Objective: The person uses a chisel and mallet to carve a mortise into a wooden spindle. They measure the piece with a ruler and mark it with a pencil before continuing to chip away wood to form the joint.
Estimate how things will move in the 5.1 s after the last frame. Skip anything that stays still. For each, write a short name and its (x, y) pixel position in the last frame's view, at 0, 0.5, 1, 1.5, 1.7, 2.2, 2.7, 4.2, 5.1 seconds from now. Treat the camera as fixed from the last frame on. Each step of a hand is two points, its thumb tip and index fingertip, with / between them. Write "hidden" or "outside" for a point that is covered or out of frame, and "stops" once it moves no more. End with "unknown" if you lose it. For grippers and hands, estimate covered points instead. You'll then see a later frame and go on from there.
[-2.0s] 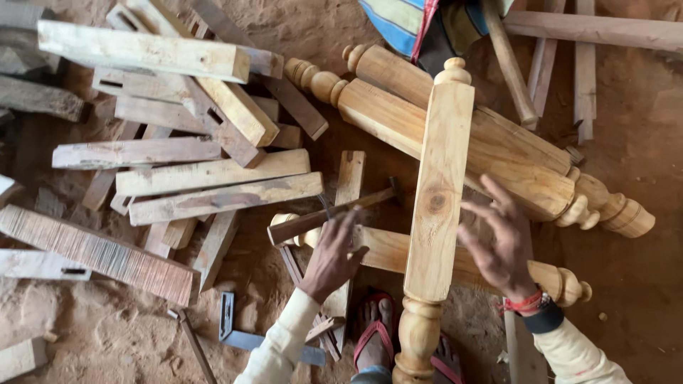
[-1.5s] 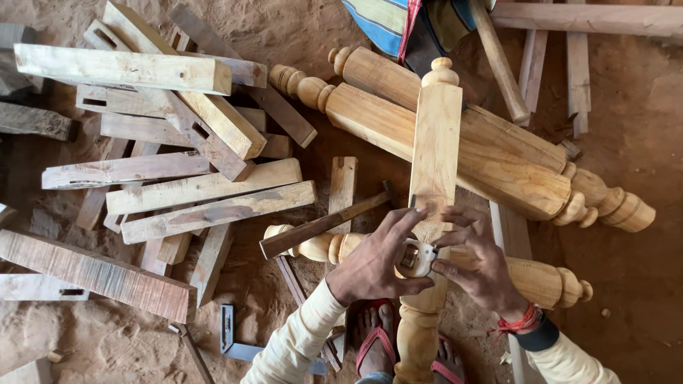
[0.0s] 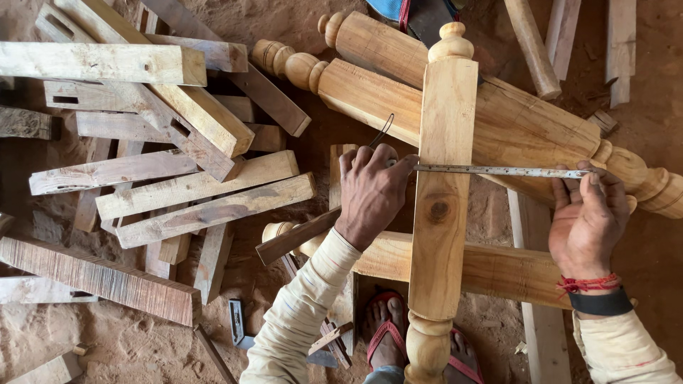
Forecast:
turned wooden leg with dark knot: (441, 208) (441, 208) (441, 208) (441, 208) (441, 208) (441, 208) (441, 208) (441, 208) (415, 213)
blue and white tape measure: (411, 167) (412, 168) (413, 168) (413, 168) (413, 168) (413, 168) (413, 168) (362, 209) hidden
left hand: (415, 170)/(415, 160) (409, 170)/(414, 164) (405, 167)/(412, 164) (406, 169)/(413, 164) (406, 169)/(412, 164) (406, 169)/(414, 164) (408, 169)/(414, 164) (394, 203)/(357, 160) (390, 298)/(429, 292)
right hand: (592, 176)/(596, 172) (594, 177)/(597, 173) (592, 177)/(595, 173) (593, 178)/(596, 173) (593, 179)/(596, 173) (592, 180)/(595, 174) (594, 179)/(593, 170) (560, 201)/(551, 194) (447, 193)/(438, 184)

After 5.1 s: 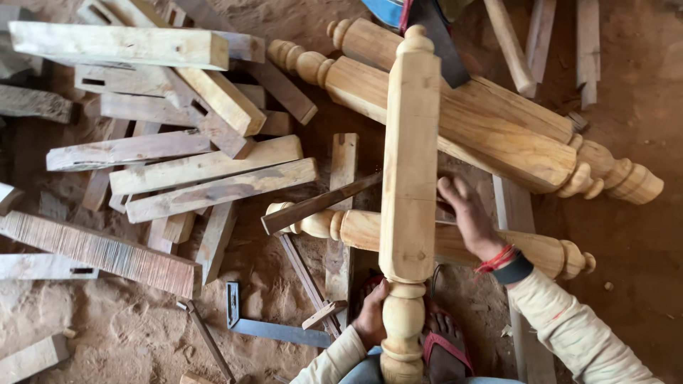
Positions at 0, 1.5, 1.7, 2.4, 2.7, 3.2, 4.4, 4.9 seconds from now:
turned wooden leg with dark knot: (409, 197) (386, 207) (316, 54) (427, 158) (426, 154) (426, 154) (418, 162) (423, 159)
wooden marking gauge: (320, 309) (320, 309) (320, 309) (320, 309) (320, 309) (315, 290) (381, 196) (385, 183)
left hand: (383, 282)/(420, 281) (331, 288)/(339, 212) (384, 272)/(365, 194) (442, 286)/(427, 246) (388, 270)/(370, 244) (354, 304)/(337, 292) (392, 214)/(374, 183) (404, 201)/(387, 171)
right hand: (439, 180)/(430, 177) (419, 195)/(411, 146) (435, 175)/(464, 68) (446, 149)/(468, 112) (452, 154)/(482, 112) (461, 130)/(484, 85) (425, 110)/(448, 88) (434, 109)/(450, 87)

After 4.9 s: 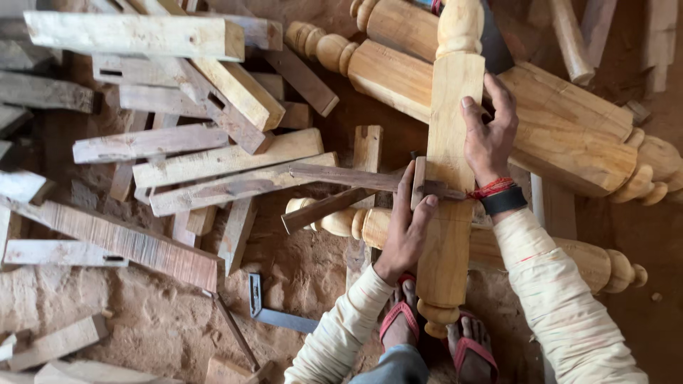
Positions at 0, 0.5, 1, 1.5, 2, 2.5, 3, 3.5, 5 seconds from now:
wooden marking gauge: (411, 183) (385, 205) (397, 215) (410, 132) (405, 162) (414, 115) (410, 121) (382, 200) (342, 282)
left hand: (430, 200)/(412, 166) (406, 216)/(388, 183) (423, 241)/(399, 202) (435, 176)/(412, 135) (424, 208)/(405, 167) (437, 146)/(416, 106) (426, 161)/(410, 119) (402, 229)/(385, 184) (407, 295)/(354, 246)
right hand: (467, 99)/(487, 73) (470, 99)/(487, 75) (476, 107)/(491, 84) (484, 113)/(493, 91) (482, 115)/(491, 95) (472, 109)/(487, 90) (476, 111)/(489, 93) (473, 114)/(488, 96) (476, 134)/(436, 123)

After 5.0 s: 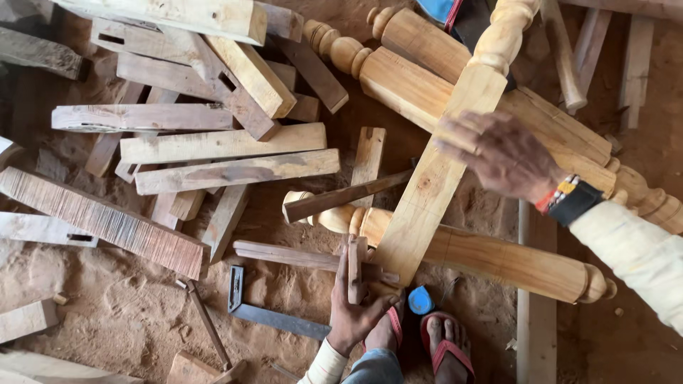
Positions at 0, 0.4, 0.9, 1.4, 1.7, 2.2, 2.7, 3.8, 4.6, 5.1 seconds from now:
turned wooden leg with dark knot: (448, 160) (440, 162) (489, 174) (482, 178) (485, 197) (467, 229) (470, 211) (412, 238) (451, 294) (451, 294)
wooden marking gauge: (350, 268) (331, 279) (275, 225) (250, 211) (250, 231) (253, 237) (365, 266) (256, 287) (298, 273) (384, 204)
left hand: (394, 297)/(346, 244) (373, 299)/(336, 264) (319, 235)/(263, 211) (280, 216)/(246, 201) (278, 234)/(252, 221) (284, 246)/(249, 243) (396, 325)/(378, 262) (298, 303)/(274, 292) (334, 290)/(296, 261) (391, 250)/(384, 189)
right hand: (470, 148)/(436, 132) (459, 157)/(405, 141) (521, 172)/(459, 148) (484, 212)/(478, 145) (466, 226)/(457, 164) (471, 261)/(450, 197) (488, 204)/(434, 211) (409, 260)/(408, 197) (424, 287)/(403, 249) (438, 267)/(452, 206)

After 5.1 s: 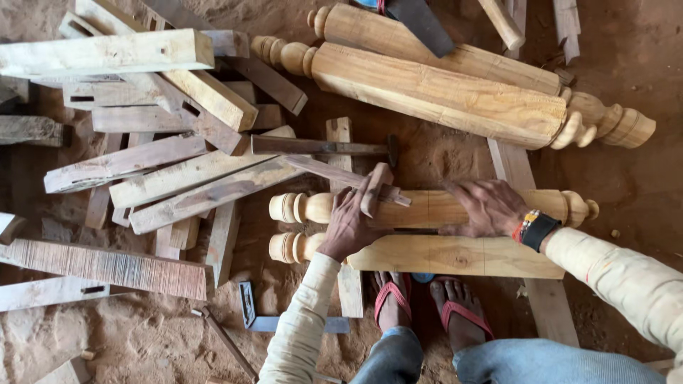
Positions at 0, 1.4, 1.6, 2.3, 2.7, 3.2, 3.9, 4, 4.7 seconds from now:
turned wooden leg with orange grain: (438, 208) (420, 183) (424, 178) (420, 143) (423, 157) (420, 155) (427, 149) (425, 155) (441, 143)
wooden marking gauge: (371, 189) (358, 193) (385, 186) (408, 81) (399, 113) (416, 84) (415, 92) (418, 88) (417, 99)
left hand: (389, 232)/(367, 175) (374, 220)/(351, 186) (385, 213)/(374, 184) (431, 156)/(412, 108) (401, 213)/(391, 169) (428, 154)/(411, 111) (411, 177)/(398, 136) (417, 159)/(404, 118) (398, 171)/(386, 135)
right hand: (436, 235)/(435, 174) (426, 68)/(461, 14) (411, 65)/(453, 20) (451, 77)/(463, 51) (443, 76)/(455, 50) (445, 73)/(458, 47) (447, 65)/(459, 45) (445, 63)/(458, 43) (433, 54)/(456, 33)

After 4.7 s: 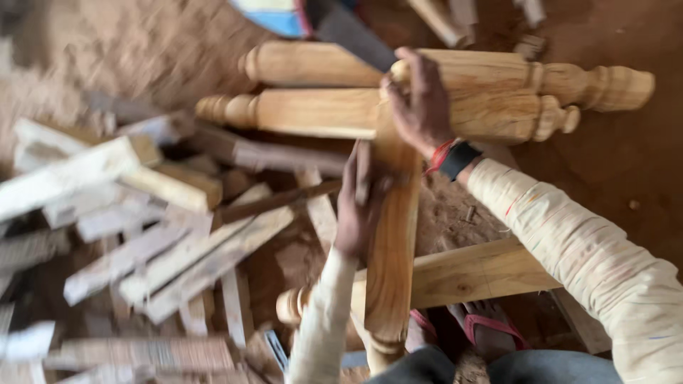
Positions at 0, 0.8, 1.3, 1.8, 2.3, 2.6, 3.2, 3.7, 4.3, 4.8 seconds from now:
turned wooden leg with orange grain: (393, 224) (395, 229) (400, 221) (408, 212) (416, 211) (447, 226) (454, 212) (462, 208) (468, 211) (463, 217)
wooden marking gauge: (359, 171) (355, 165) (290, 349) (324, 365) (302, 381) stops
left hand: (384, 194)/(362, 161) (392, 177)/(370, 141) (322, 336)/(307, 310) (341, 351)/(333, 343) (414, 360)/(363, 320) (374, 343)/(346, 313) (336, 266)/(329, 232) (378, 300)/(375, 286) (429, 383)/(445, 368) (303, 256)/(293, 245)
right hand: (381, 71)/(399, 38) (387, 87)/(378, 67) (380, 90)/(376, 74) (393, 81)/(393, 49) (402, 74)/(397, 41) (522, 94)/(529, 66) (583, 148)/(588, 124) (584, 154)/(591, 147) (606, 150)/(599, 153) (616, 157)/(599, 160)

